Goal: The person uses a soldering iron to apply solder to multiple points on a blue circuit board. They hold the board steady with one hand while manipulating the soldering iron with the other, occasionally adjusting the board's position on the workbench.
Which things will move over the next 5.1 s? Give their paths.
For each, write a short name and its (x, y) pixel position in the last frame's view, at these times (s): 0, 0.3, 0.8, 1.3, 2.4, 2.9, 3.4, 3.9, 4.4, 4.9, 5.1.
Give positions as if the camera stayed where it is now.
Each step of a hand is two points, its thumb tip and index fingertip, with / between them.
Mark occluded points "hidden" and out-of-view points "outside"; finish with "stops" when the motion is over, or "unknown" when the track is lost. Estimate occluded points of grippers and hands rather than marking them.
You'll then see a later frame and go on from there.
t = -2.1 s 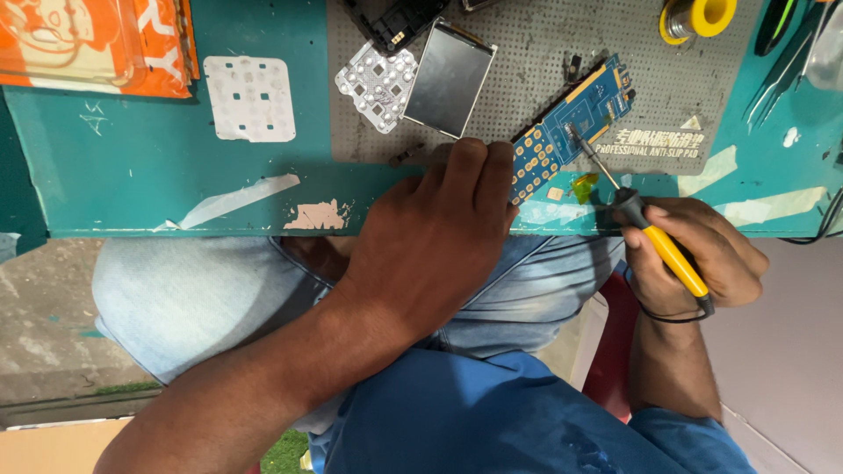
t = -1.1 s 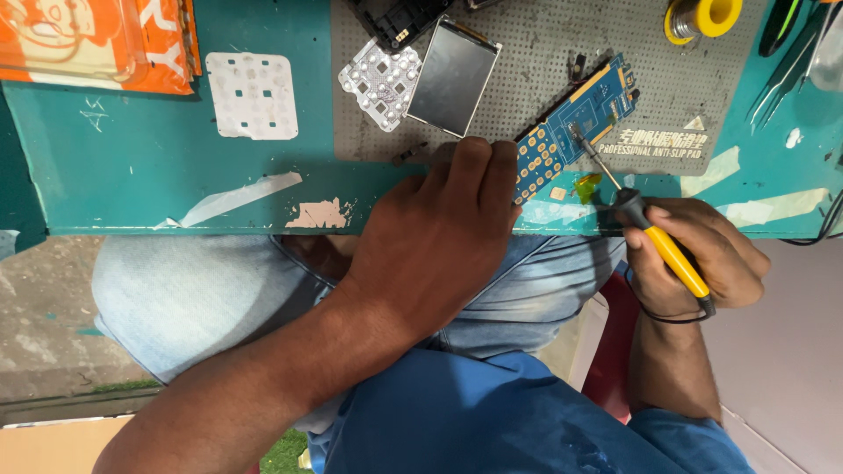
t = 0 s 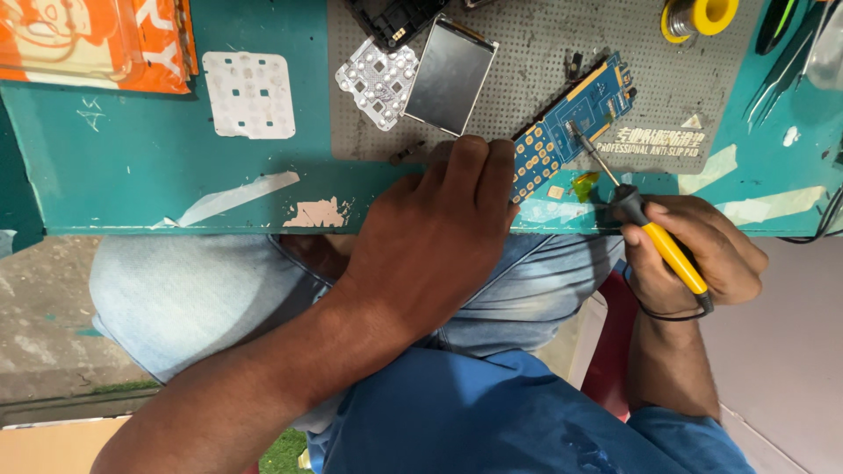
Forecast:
yellow-handled soldering iron: (645, 224) (648, 225) (646, 229) (642, 235) (664, 227) (657, 225) stops
right hand: (626, 220)/(659, 208) (625, 222)/(658, 209) (623, 222)/(653, 214) (619, 227)/(641, 222) (644, 231)/(672, 206) (638, 228)/(666, 200) (635, 221)/(667, 196) stops

